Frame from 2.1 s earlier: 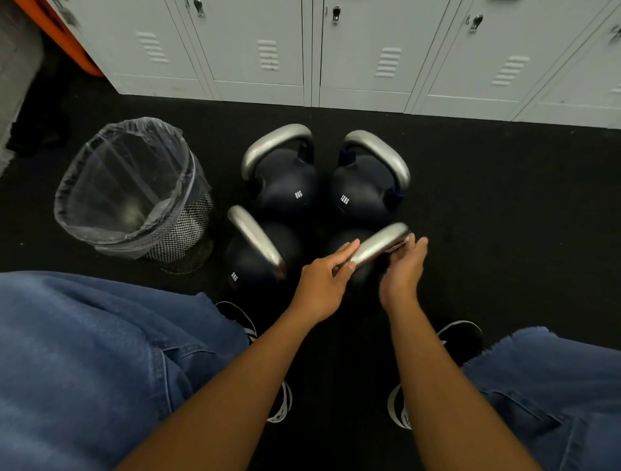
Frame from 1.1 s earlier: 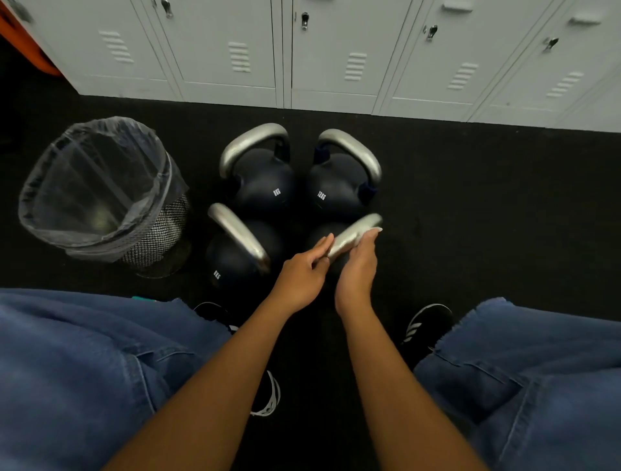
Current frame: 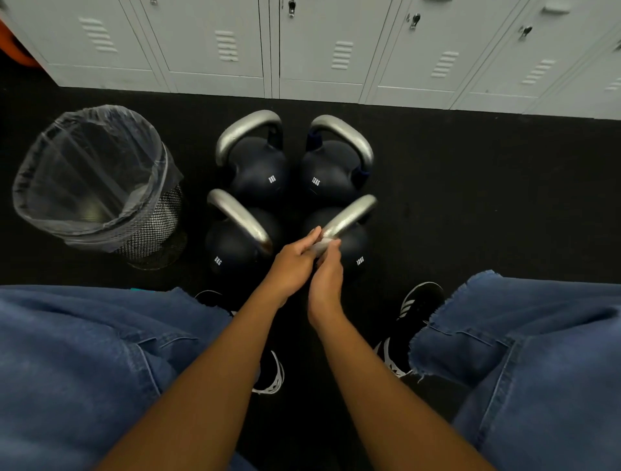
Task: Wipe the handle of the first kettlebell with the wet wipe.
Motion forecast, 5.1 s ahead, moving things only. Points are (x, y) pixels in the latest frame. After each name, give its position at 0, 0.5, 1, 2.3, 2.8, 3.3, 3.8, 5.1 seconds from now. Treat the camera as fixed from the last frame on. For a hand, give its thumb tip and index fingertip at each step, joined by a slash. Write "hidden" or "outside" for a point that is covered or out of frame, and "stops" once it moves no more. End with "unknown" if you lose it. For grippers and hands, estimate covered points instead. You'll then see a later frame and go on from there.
white wet wipe: hidden (319, 249) (318, 252) (314, 248) (311, 242) (310, 241) hidden (325, 225)
left hand: (324, 244)/(321, 228) (304, 233)/(316, 233) (300, 236)/(311, 232) (311, 260)/(311, 247) (304, 230)/(323, 235) (300, 230)/(320, 236) (303, 231)/(317, 240) (309, 224)/(329, 227)
right hand: (333, 240)/(310, 241) (336, 242)/(313, 235) (335, 246)/(316, 237) (324, 260)/(325, 254) (340, 245)/(336, 236) (341, 243)/(336, 237) (342, 242)/(336, 236) (345, 239)/(339, 234)

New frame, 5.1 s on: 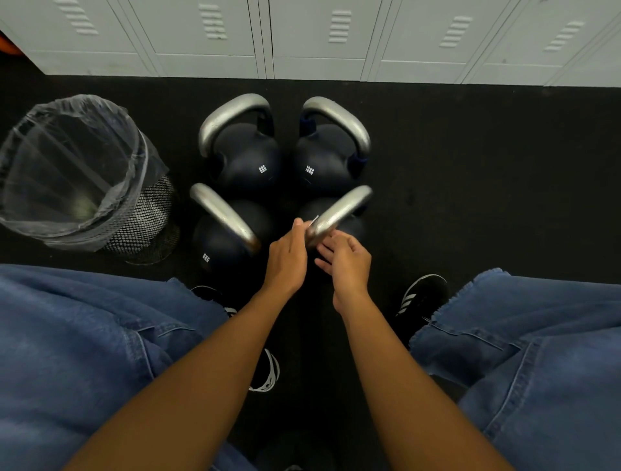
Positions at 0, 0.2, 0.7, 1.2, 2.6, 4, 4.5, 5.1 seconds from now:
white wet wipe: (314, 220) (330, 207) (336, 201) (341, 200) (368, 181) (372, 185) (363, 186) (370, 191)
left hand: (296, 219)/(319, 222) (309, 210)/(328, 202) (315, 196)/(337, 197) (328, 183)/(348, 191) (359, 170)/(370, 185) (365, 163)/(376, 186) (370, 184)/(369, 173) (342, 215)/(333, 195)
right hand: (337, 235)/(330, 229) (341, 231)/(333, 226) (363, 202)/(363, 203) (365, 193)/(365, 197) (372, 198)/(371, 197) (373, 196)/(371, 195) (378, 190)/(373, 174) (388, 192)/(366, 183)

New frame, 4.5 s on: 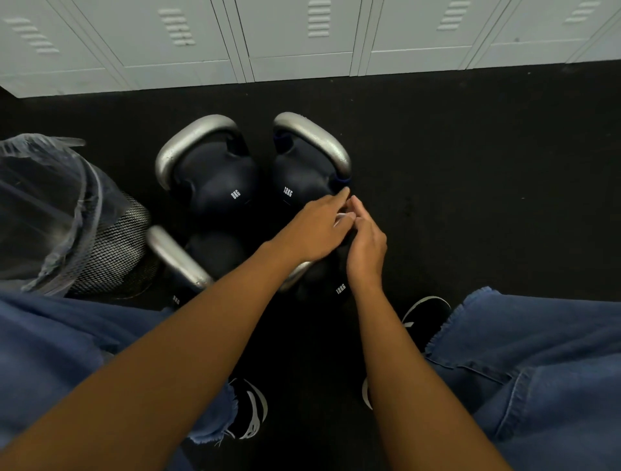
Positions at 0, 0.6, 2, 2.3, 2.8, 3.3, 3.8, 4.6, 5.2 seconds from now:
white wet wipe: (343, 216) (350, 221) (350, 223) (333, 216) (335, 217) (327, 222) (322, 224) (322, 226) (306, 245)
left hand: (349, 215)/(350, 199) (314, 258)/(306, 230) (313, 260)/(310, 232) (313, 260)/(310, 231) (313, 258)/(311, 231) (314, 259)/(313, 231) (314, 259)/(315, 231) (296, 269)/(294, 246) (293, 272)/(289, 244)
right hand: (359, 221)/(354, 199) (369, 224)/(346, 211) (369, 224)/(338, 213) (375, 206)/(329, 214) (359, 200)/(325, 220) (347, 200)/(319, 217) (337, 218)/(323, 216) (327, 253)/(319, 225) (304, 254)/(308, 231)

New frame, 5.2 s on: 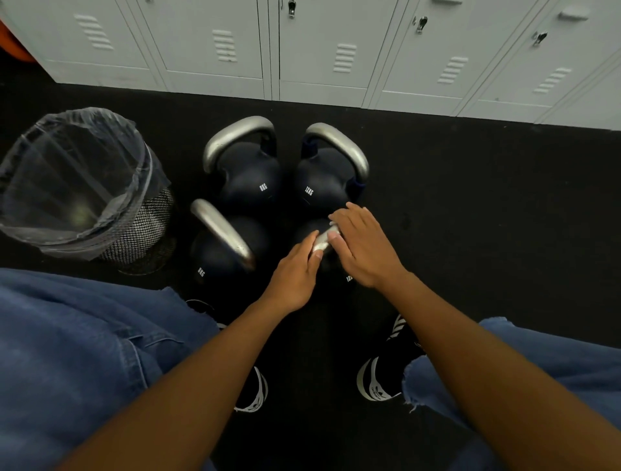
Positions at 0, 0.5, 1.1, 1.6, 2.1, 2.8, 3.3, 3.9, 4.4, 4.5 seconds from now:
white wet wipe: (333, 227) (331, 228) hidden hidden hidden (315, 235) (316, 243) (317, 252) (302, 251) (303, 255)
left hand: (319, 249)/(314, 229) (321, 249)/(316, 233) (307, 256)/(305, 237) (299, 266)/(296, 246) (300, 266)/(296, 248) (289, 275)/(292, 252) (321, 272)/(314, 230) (322, 280)/(310, 244) (324, 286)/(294, 243) (326, 294)/(297, 249)
right hand: (333, 232)/(332, 218) (334, 235)/(333, 215) (319, 242)/(322, 219) (311, 250)/(317, 223) (305, 254)/(312, 228) (304, 278)/(309, 242) (332, 265)/(323, 229) (341, 275)/(336, 227) (343, 279)/(335, 226) (341, 281)/(336, 227)

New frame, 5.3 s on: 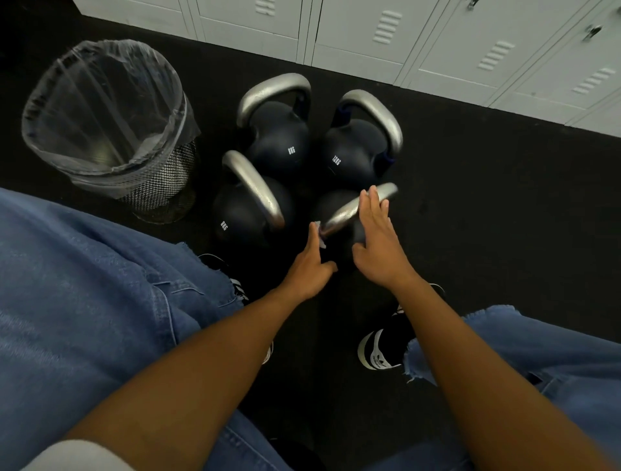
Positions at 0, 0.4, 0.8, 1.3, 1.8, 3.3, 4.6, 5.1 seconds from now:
white wet wipe: (319, 235) (323, 241) (326, 222) (325, 221) (331, 218) (349, 197) (350, 202) (365, 186)
left hand: (334, 266)/(314, 219) (340, 271)/(313, 225) (340, 265)/(320, 215) (336, 267)/(319, 216) (337, 267)/(324, 213) (373, 252)/(369, 200) (344, 225)/(348, 199) (350, 224)/(354, 195)
right hand: (361, 248)/(366, 193) (360, 248)/(366, 193) (357, 249)/(366, 193) (358, 249)/(366, 193) (357, 245)/(368, 192) (371, 222)/(365, 195) (349, 232)/(351, 196) (359, 219)/(362, 188)

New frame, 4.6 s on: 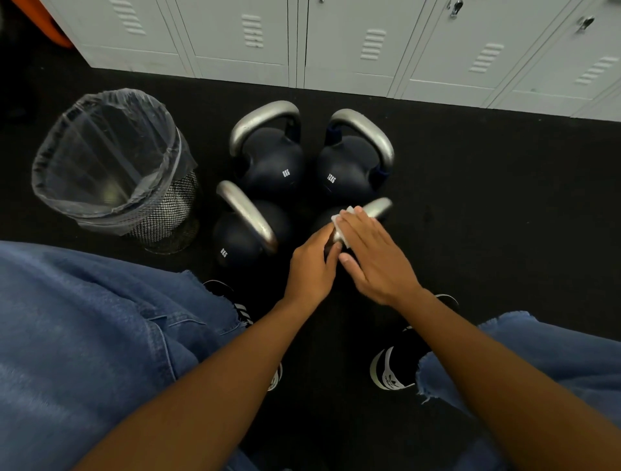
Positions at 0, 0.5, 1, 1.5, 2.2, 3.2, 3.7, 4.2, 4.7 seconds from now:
white wet wipe: (342, 221) (356, 205) (355, 205) (363, 203) (367, 200) (376, 199) (362, 205) (378, 198) (375, 201)
right hand: (343, 252)/(343, 215) (352, 238)/(354, 206) (356, 241)/(355, 207) (368, 230)/(364, 201) (373, 221)/(368, 200) (397, 196)/(372, 195) (379, 205)/(361, 201) (402, 202)/(379, 197) (409, 196)/(372, 201)

